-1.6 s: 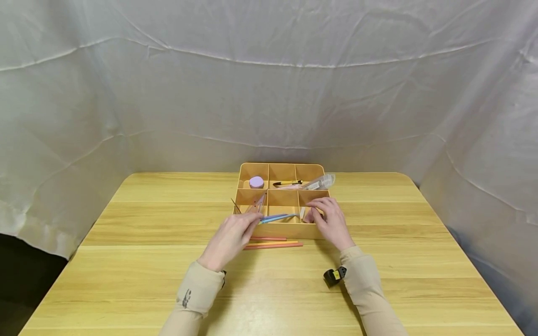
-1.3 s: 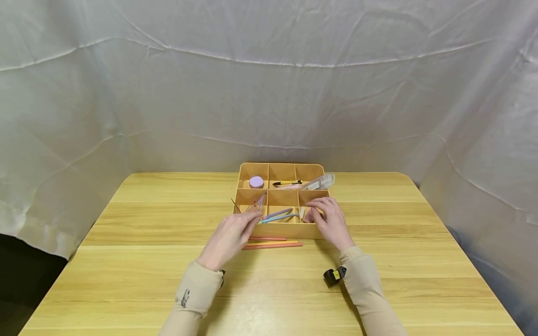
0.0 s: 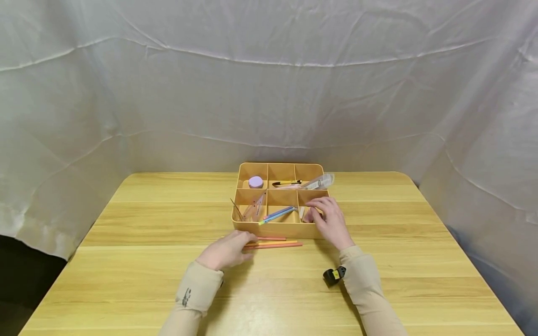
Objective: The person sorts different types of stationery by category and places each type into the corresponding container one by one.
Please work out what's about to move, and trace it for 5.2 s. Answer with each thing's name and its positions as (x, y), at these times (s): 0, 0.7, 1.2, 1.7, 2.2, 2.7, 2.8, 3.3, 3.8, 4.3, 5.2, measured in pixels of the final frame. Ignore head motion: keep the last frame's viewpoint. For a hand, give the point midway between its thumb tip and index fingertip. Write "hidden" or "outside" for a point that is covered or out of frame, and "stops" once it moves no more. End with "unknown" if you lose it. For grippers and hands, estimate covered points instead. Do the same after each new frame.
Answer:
yellow pencil: (267, 244) (267, 247) (265, 249) (263, 248) (264, 248) (265, 245) (265, 244) (267, 242) (267, 234) (270, 222) (273, 210)
left hand: (256, 251) (245, 253) (242, 256) (243, 257) (243, 255) (242, 254) (242, 254) (244, 253) (249, 249) (254, 242) (256, 225)

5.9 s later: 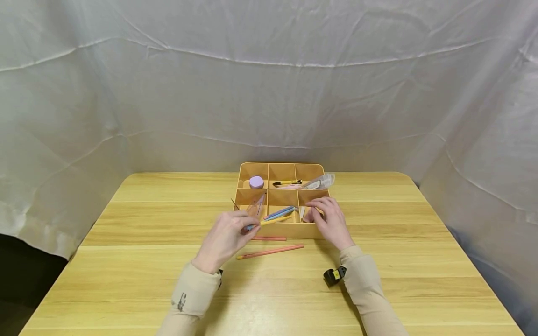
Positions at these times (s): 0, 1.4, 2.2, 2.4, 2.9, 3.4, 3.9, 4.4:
left hand: (261, 228) (270, 227) (259, 260) (253, 259) (250, 259) stops

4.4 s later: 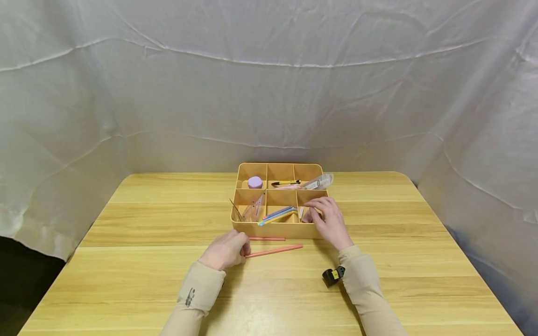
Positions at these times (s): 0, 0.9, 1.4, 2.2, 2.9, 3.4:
coral pink pencil: (270, 252) (270, 252) (270, 251) (276, 243) (278, 224) (274, 199)
left hand: (246, 259) (245, 258) (246, 257) (251, 256) (255, 247) (254, 220)

